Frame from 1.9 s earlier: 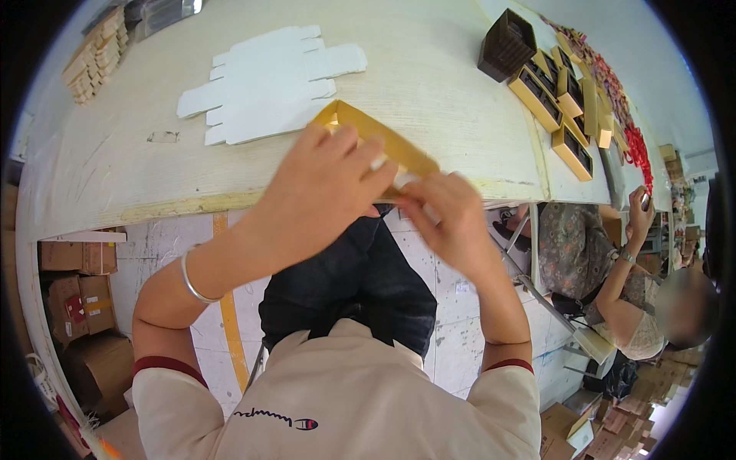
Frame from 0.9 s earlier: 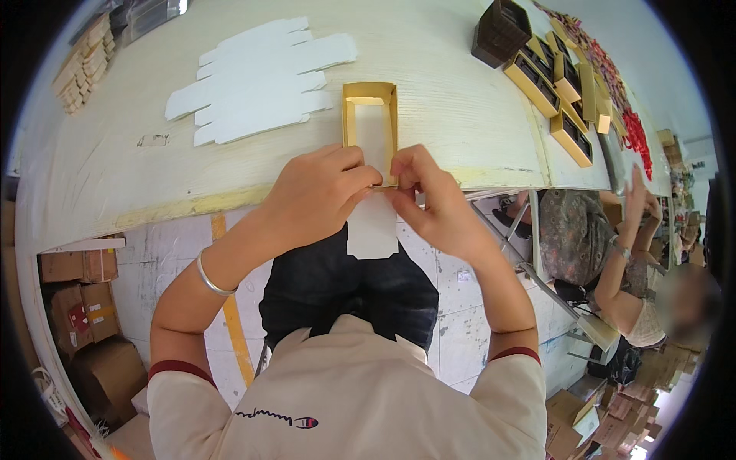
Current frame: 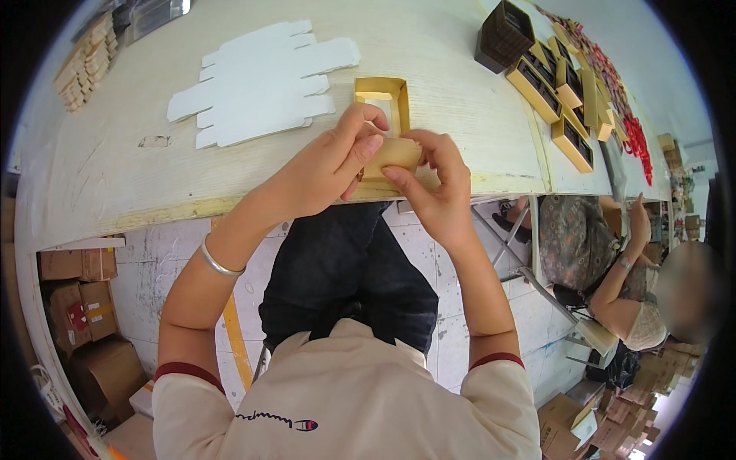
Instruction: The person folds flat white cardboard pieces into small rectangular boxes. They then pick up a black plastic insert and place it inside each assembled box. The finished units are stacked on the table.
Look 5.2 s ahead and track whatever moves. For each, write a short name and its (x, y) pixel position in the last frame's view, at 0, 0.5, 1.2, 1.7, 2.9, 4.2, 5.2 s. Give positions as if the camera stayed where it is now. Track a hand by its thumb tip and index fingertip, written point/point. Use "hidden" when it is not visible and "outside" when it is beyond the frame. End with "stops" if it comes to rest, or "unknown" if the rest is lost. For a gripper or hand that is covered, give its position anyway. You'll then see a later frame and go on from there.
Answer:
gold cardboard box: (383, 127) (375, 122) (382, 135) (388, 146) (388, 177) (369, 166) (368, 154)
black plastic insert: (517, 22) (517, 22) (517, 22) (518, 15) (375, 158) (373, 159) (374, 145)
left hand: (373, 142)/(380, 133) (378, 163)/(380, 143) (388, 197)/(364, 170) (362, 200)/(340, 188) (338, 185)/(368, 119) (367, 187)/(382, 119) (359, 173)/(352, 104)
right hand: (384, 173)/(404, 135) (384, 178)/(384, 159) (388, 193)/(371, 172) (518, 38)/(519, 25) (439, 166)/(445, 116) (388, 219)/(384, 161) (378, 185)/(412, 137)

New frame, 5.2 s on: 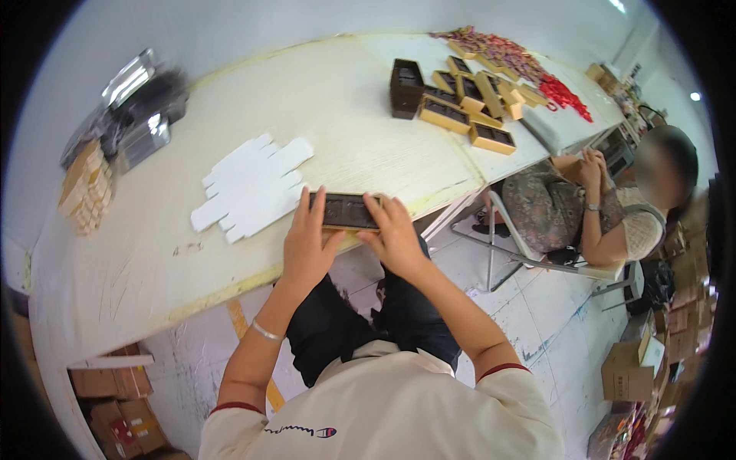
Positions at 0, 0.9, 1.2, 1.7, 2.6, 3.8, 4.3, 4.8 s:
gold cardboard box: (344, 219) (384, 64) stops
white and gold cardboard box blank: (253, 185) (247, 184) (346, 175) (342, 193) (340, 204) (348, 216) (350, 221) (348, 212)
left hand: (342, 232)/(321, 188) (233, 218)/(237, 207) (330, 231)/(335, 221) (362, 231)/(354, 207) (344, 225)/(338, 218) (337, 199)/(340, 197) (350, 247)/(344, 222) (346, 230)/(334, 229)
right hand: (358, 235)/(367, 194) (414, 195)/(421, 172) (403, 221)/(409, 201) (384, 230)/(381, 203) (365, 219)/(372, 217) (376, 228)/(381, 222) (373, 247)/(366, 235) (385, 205)/(377, 191)

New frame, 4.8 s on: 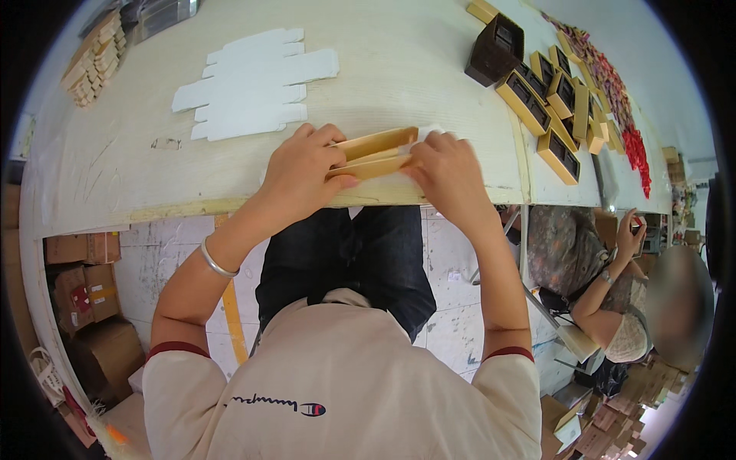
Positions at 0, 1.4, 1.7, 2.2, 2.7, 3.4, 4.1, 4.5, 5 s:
white and gold cardboard box blank: (366, 156) (376, 132) (376, 122) (375, 124) (384, 129) (364, 152) (366, 147) (368, 146) (374, 148)
left hand: (353, 179)/(339, 171) (380, 176)/(368, 167) (377, 159)/(377, 144) (375, 172)/(372, 159) (346, 166)/(349, 149) (356, 209)/(348, 184) (372, 195)/(371, 183) (367, 181)/(364, 158) (359, 192)/(351, 172)
right hand: (411, 169)/(410, 150) (392, 208)/(390, 186) (385, 169)/(393, 153) (381, 175)/(380, 159) (402, 175)/(406, 169) (378, 195)/(388, 189) (388, 208)/(386, 191) (380, 185)/(380, 171) (365, 206)/(352, 181)

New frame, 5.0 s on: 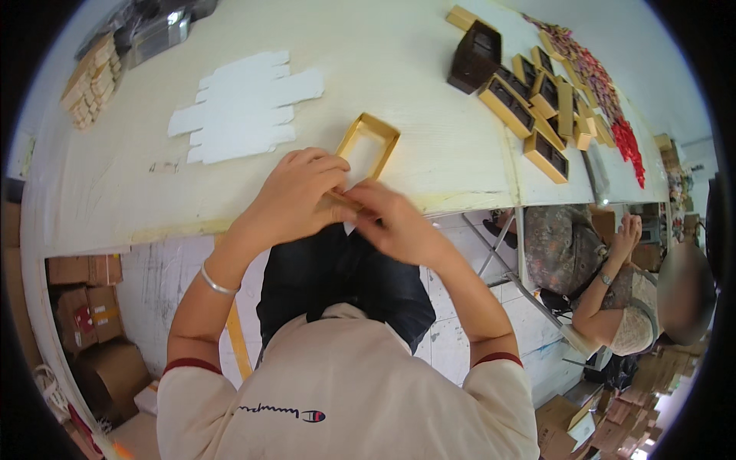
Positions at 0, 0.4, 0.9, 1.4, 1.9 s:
white and gold cardboard box blank: (360, 163) (358, 163) (357, 157) (355, 162) (371, 182)
black plastic insert: (486, 43) (486, 43) (485, 44) (483, 24) (396, 158)
left hand: (348, 207)/(339, 188) (343, 196)/(340, 152) (338, 185)/(320, 135) (335, 191)/(322, 139) (366, 204)/(353, 129)
right hand: (355, 220)/(341, 196) (487, 67)/(488, 57) (484, 56)/(489, 63) (539, 37)/(526, 40) (453, 162)/(436, 165)

